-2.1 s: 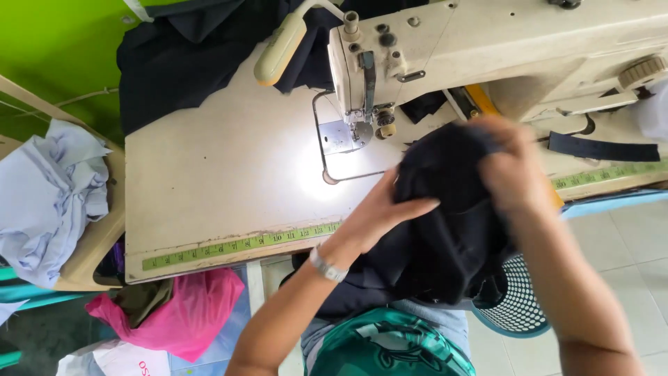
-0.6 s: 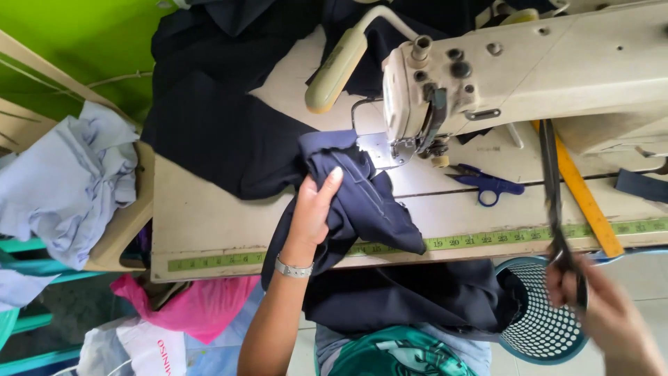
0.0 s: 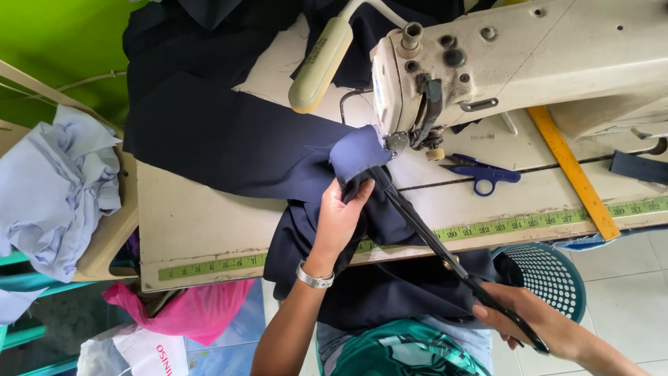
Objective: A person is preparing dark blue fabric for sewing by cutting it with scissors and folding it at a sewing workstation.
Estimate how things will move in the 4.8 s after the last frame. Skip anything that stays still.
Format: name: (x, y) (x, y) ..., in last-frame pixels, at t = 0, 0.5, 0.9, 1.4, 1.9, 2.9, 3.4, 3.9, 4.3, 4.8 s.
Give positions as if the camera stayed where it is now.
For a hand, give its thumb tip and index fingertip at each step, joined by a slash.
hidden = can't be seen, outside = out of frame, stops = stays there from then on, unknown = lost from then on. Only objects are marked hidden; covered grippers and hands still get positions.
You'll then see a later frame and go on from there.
dark blue fabric piece with pocket stitching: (318, 172) (319, 175) (327, 178) (324, 183) (322, 183) (327, 184) (324, 181) (323, 181) (322, 180) (326, 185)
large black tailor's scissors: (455, 266) (460, 264) (458, 265) (456, 277) (460, 272) (457, 271) (455, 277) (445, 271) (441, 265) (440, 259)
left hand: (370, 182)/(370, 168) (375, 195)/(367, 202) (372, 201)/(366, 212) (373, 197)/(370, 209) (372, 197)/(372, 201) (369, 209)/(365, 220) (367, 195)/(372, 188) (370, 197)/(374, 192) (369, 196)/(374, 188) (380, 206)/(382, 197)
right hand: (474, 309)/(471, 321) (476, 308)/(487, 319) (476, 313)/(495, 321) (474, 324)/(493, 326) (477, 317)/(497, 326) (474, 316)/(495, 324) (469, 321)/(491, 328) (454, 310)/(478, 319) (453, 304)/(472, 311) (451, 299)/(471, 307)

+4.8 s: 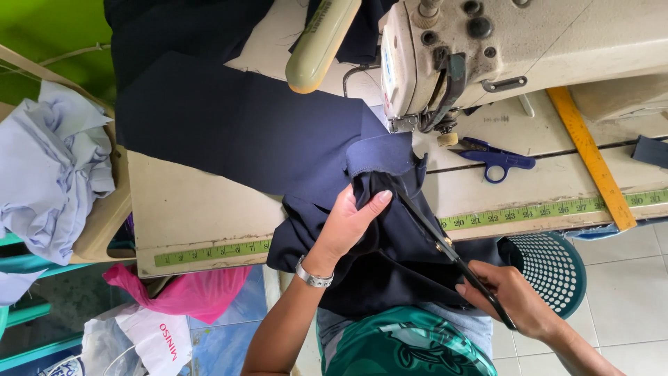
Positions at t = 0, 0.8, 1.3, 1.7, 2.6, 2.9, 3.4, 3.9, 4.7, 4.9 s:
dark blue fabric piece with pocket stitching: (329, 170) (354, 181) (361, 201) (365, 214) (369, 223) (377, 233) (386, 236) (385, 237) stops
large black tailor's scissors: (447, 249) (436, 242) (445, 251) (445, 255) (450, 259) (453, 260) (458, 265) (457, 267) (458, 267) (467, 268)
left hand: (387, 194)/(390, 184) (333, 135)/(333, 118) (355, 163)/(372, 178) (371, 184)/(384, 153) (381, 193)/(393, 154) (393, 199)/(399, 158) (402, 200)/(405, 159) stops
right hand: (457, 289)/(478, 298) (446, 280)/(470, 290) (453, 287)/(474, 298) (453, 292)/(479, 300) (458, 298)/(481, 306) (457, 300)/(476, 309) (460, 304)/(478, 314) (458, 309)/(476, 321) (463, 307)/(480, 320) (471, 312)/(493, 320)

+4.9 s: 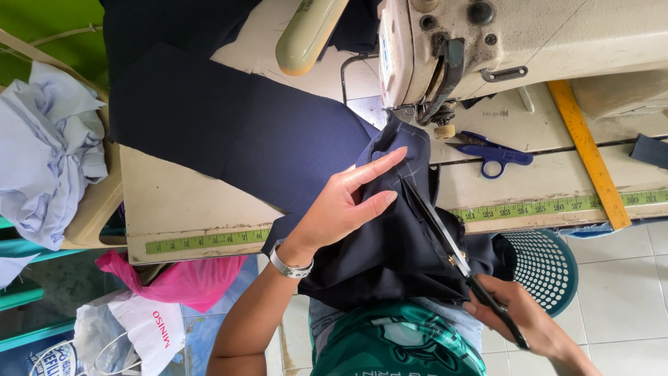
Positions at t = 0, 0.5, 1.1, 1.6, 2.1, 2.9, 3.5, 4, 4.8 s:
dark blue fabric piece with pocket stitching: (376, 231) (375, 236) (375, 236) (376, 237) (378, 239) (354, 227) (341, 311) outside (334, 163)
large black tailor's scissors: (459, 261) (471, 263) (475, 258) (478, 253) (482, 256) (554, 137) (557, 168) (557, 168) (544, 148)
right hand: (463, 305)/(484, 313) (481, 302)/(496, 308) (490, 296)/(505, 301) (496, 291)/(518, 296) (504, 294)/(523, 297) (535, 188)/(573, 175) outside/(463, 351) outside/(600, 354) (541, 194)/(562, 177)

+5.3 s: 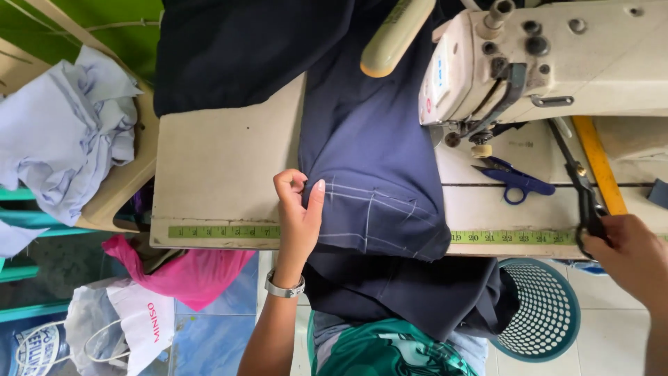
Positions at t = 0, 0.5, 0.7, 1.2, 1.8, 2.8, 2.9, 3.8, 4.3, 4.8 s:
large black tailor's scissors: (577, 173) (508, 262) (483, 249) (461, 228) (447, 222) (443, 229) (443, 229) (437, 239) (439, 249) (439, 253)
left hand: (318, 185)/(303, 180) (332, 203)/(336, 179) (323, 206)/(330, 180) (321, 201)/(325, 169) (331, 202)/(336, 168) (342, 211)/(347, 174) (343, 213)/(348, 175) (353, 218)/(352, 176) (358, 219)/(357, 179) (360, 222)/(359, 179)
right hand: (580, 242)/(603, 228) (526, 310)/(527, 314) (503, 281)/(513, 282) (500, 269)/(512, 265) (486, 261)/(497, 257) (484, 268)/(498, 267) (485, 268)/(496, 269) (477, 282)/(486, 287) (475, 298)/(489, 303) (475, 302)/(493, 308)

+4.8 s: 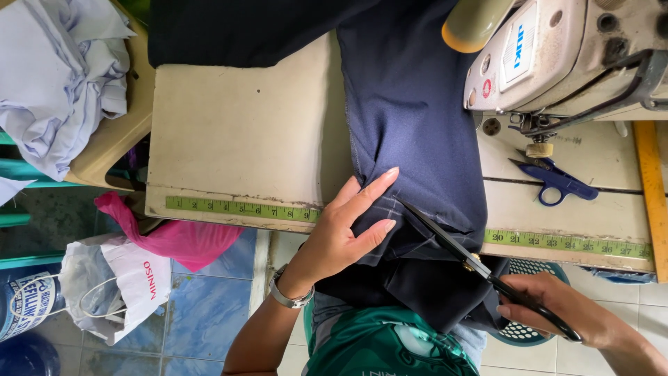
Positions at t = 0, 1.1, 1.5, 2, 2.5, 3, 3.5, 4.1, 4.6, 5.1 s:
dark blue fabric piece with pocket stitching: (420, 157) (417, 162) (416, 162) (417, 163) (412, 162) (412, 171) (429, 193) (403, 226) (376, 176) (380, 179)
large black tailor's scissors: (476, 264) (494, 257) (497, 255) (500, 256) (542, 256) (645, 159) (662, 160) stops
left hand: (390, 223)/(393, 171) (383, 228)/(399, 178) (385, 230)/(400, 178) (385, 232)/(403, 181) (384, 230)/(401, 181) (365, 222)/(363, 173) (406, 289)/(393, 234) (297, 126)/(295, 128) (433, 213)/(420, 197) (440, 188)/(448, 179)
right hand: (494, 308)/(513, 316) (527, 302)/(540, 300) (534, 300)/(546, 297) (539, 299)/(547, 298) (568, 308)/(584, 309) (609, 189)/(659, 198) (392, 314)/(457, 265) (530, 252)/(518, 230) (452, 199)/(452, 192) (471, 181)/(484, 167)

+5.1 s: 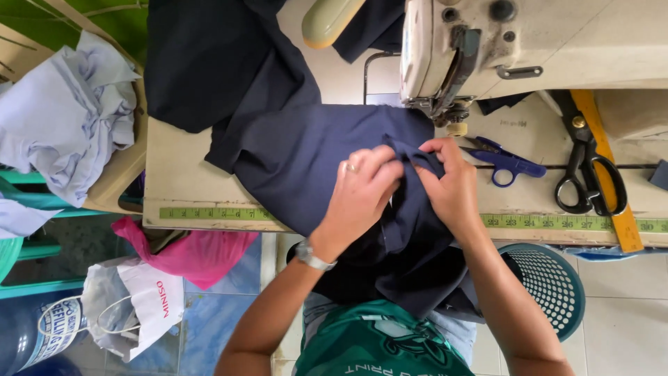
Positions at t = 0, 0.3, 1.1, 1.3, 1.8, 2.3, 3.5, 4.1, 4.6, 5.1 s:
dark blue fabric piece with pocket stitching: (329, 167) (335, 168) (345, 175) (341, 171) (348, 183) (332, 163) (363, 178) (387, 208) (362, 207) (282, 171)
left hand: (380, 170)/(383, 160) (390, 212)/(381, 206) (391, 210)/(391, 164) (392, 208)/(396, 167) (310, 177)/(290, 127) (388, 210)/(386, 197) (287, 153)/(286, 148) (312, 177)/(317, 172) (242, 120)/(257, 114) outside
right hand: (414, 164)/(421, 149) (399, 197)/(417, 152) (427, 269)/(444, 262) (423, 264)/(424, 253) (422, 191)/(418, 182) (417, 193)/(407, 206) (491, 191)/(488, 186) (480, 178)/(479, 179) (503, 335)/(450, 275) (472, 292)/(461, 273)

